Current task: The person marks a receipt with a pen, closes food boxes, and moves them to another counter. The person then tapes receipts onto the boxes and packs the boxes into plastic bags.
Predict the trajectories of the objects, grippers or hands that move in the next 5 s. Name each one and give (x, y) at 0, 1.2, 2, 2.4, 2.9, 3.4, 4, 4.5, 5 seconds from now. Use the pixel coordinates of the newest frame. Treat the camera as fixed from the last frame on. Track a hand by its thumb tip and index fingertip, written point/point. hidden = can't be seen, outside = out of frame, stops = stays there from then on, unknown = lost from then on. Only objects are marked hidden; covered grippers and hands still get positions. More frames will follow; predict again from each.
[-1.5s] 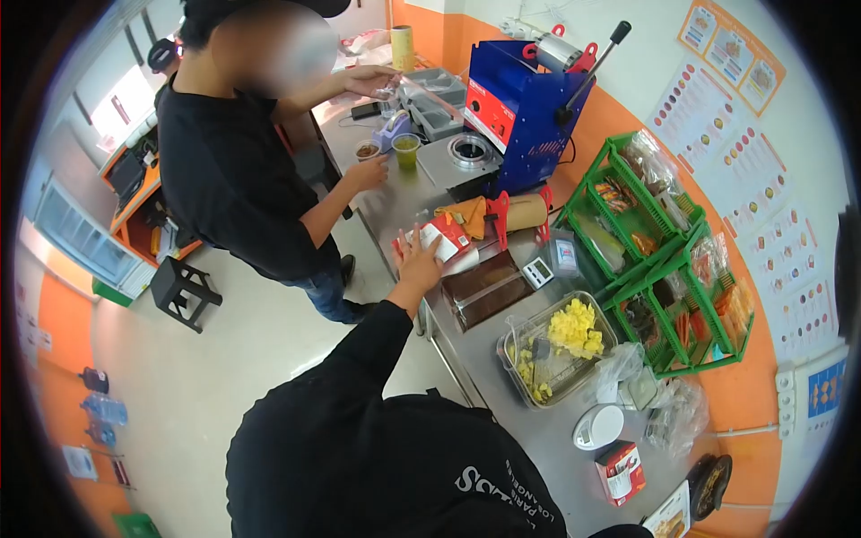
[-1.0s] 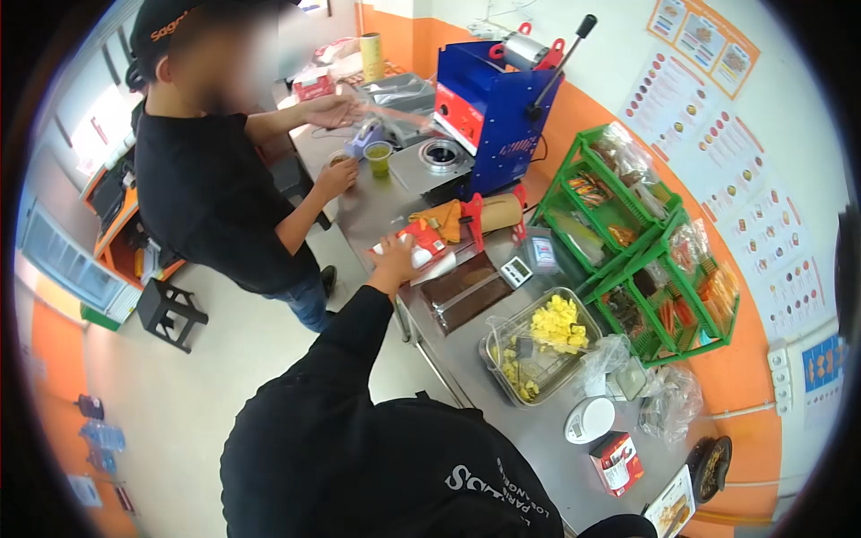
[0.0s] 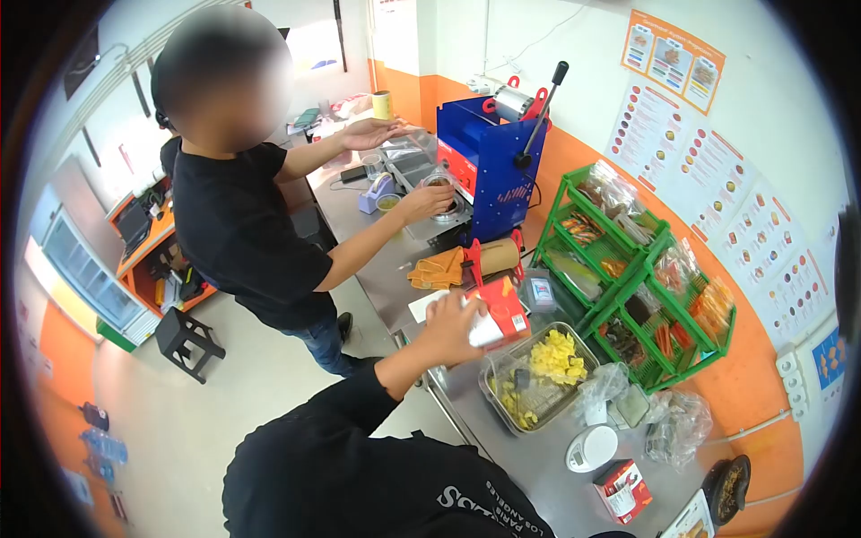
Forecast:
red food box with white receipt on top: (487, 315) (554, 481) (551, 482) (553, 489) (481, 513) (275, 510) (177, 438) (141, 359) (154, 269)
red food box with picture and white label: (624, 491) (624, 492) (620, 490) (621, 487) (624, 509) (391, 514) (222, 414) (174, 338) (179, 271)
left hand: (481, 350)/(480, 311) (530, 499)/(555, 481) (523, 498)/(572, 474) (524, 510)/(569, 478) (460, 536)/(494, 496) (278, 532)/(267, 494) (183, 459)/(166, 422) (144, 379)/(137, 350) (151, 284)/(156, 258)
right hand: (580, 457)/(602, 437) (633, 493)/(648, 485) (604, 509)/(635, 484) (606, 506)/(634, 483) (606, 515)/(637, 495) (395, 528)/(420, 501) (237, 437)/(237, 407) (182, 357)/(186, 333) (181, 291)/(191, 274)

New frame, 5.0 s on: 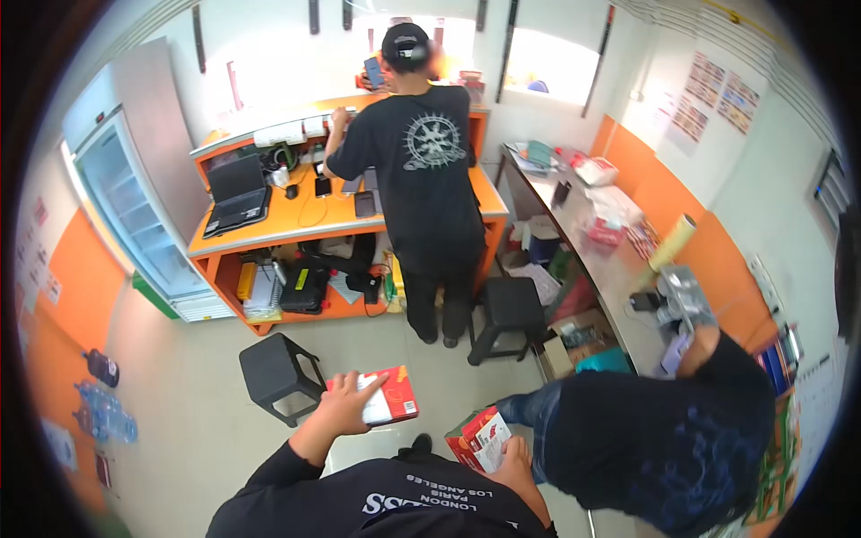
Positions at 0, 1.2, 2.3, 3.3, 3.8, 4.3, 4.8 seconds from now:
red food box with white receipt on top: (378, 397) (497, 252) (587, 240) (596, 247) (589, 234) (596, 254) (598, 259)
red food box with picture and white label: (482, 441) (568, 307) (613, 287) (615, 293) (612, 269) (630, 266) (631, 269)
left hand: (365, 424)/(384, 375) (472, 262)/(511, 245) (570, 250)/(595, 234) (579, 250)/(606, 243) (573, 237)/(599, 231) (580, 260)/(604, 249) (586, 271)/(604, 245)
right hand: (472, 468)/(502, 446) (546, 301)/(573, 313) (605, 295)/(621, 285) (615, 301)/(623, 287) (616, 276)/(620, 257) (628, 269)/(637, 256) (596, 259)/(602, 242)

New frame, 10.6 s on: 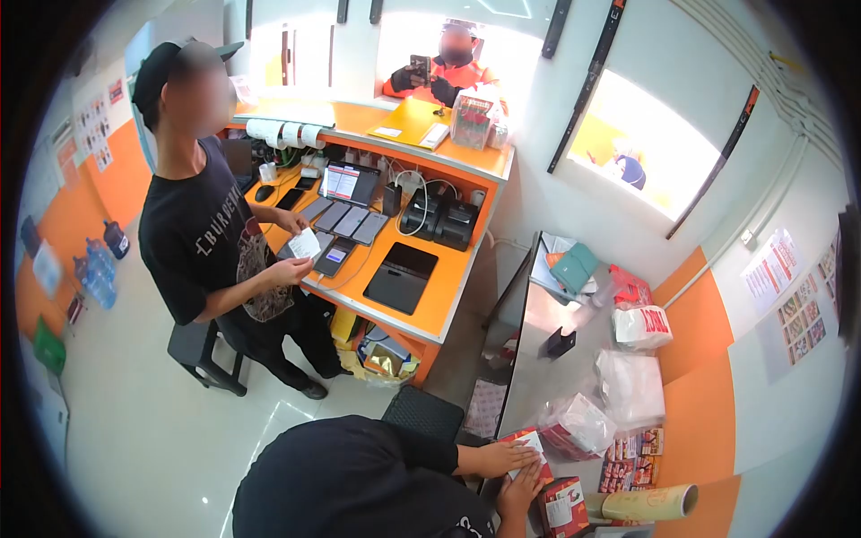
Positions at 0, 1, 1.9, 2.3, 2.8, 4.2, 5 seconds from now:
left hand: (506, 471)/(535, 458) (505, 469)/(536, 453) (520, 458)/(544, 446) (518, 454)/(532, 447) (505, 461)/(529, 452) (510, 468)/(530, 450) (506, 469)/(530, 448)
right hand: (504, 476)/(533, 459) (505, 473)/(535, 456) outside outside outside (518, 480)/(529, 483) (520, 478)/(524, 487)

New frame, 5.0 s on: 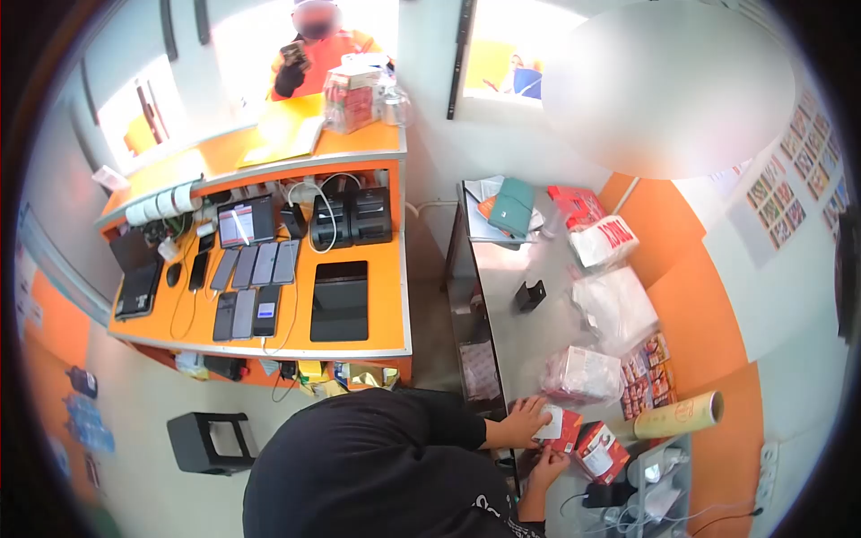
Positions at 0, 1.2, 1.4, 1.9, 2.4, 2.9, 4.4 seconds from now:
left hand: (532, 444)/(546, 416) (532, 441)/(557, 421) (539, 426)/(558, 403) (537, 406)/(549, 402) (533, 429)/(555, 427) (535, 434)/(560, 433) unknown
right hand: (548, 444)/(556, 449) (549, 460)/(567, 452) (541, 456)/(563, 447) (549, 472)/(567, 464) outside outside outside

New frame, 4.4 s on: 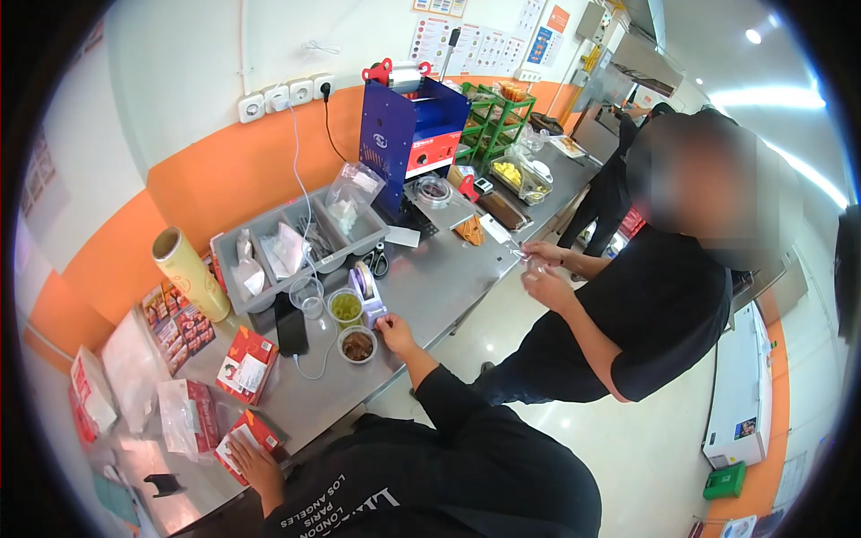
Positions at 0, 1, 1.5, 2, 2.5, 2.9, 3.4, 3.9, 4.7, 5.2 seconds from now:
right hand: (376, 317)/(375, 321) (375, 318)/(375, 322) (375, 319)/(375, 323) (380, 323)/(382, 326) (278, 368)/(261, 349) (236, 414)/(221, 399) (252, 432)/(230, 412) (237, 421)/(224, 411) (224, 427)/(218, 422) (234, 432)/(226, 423)

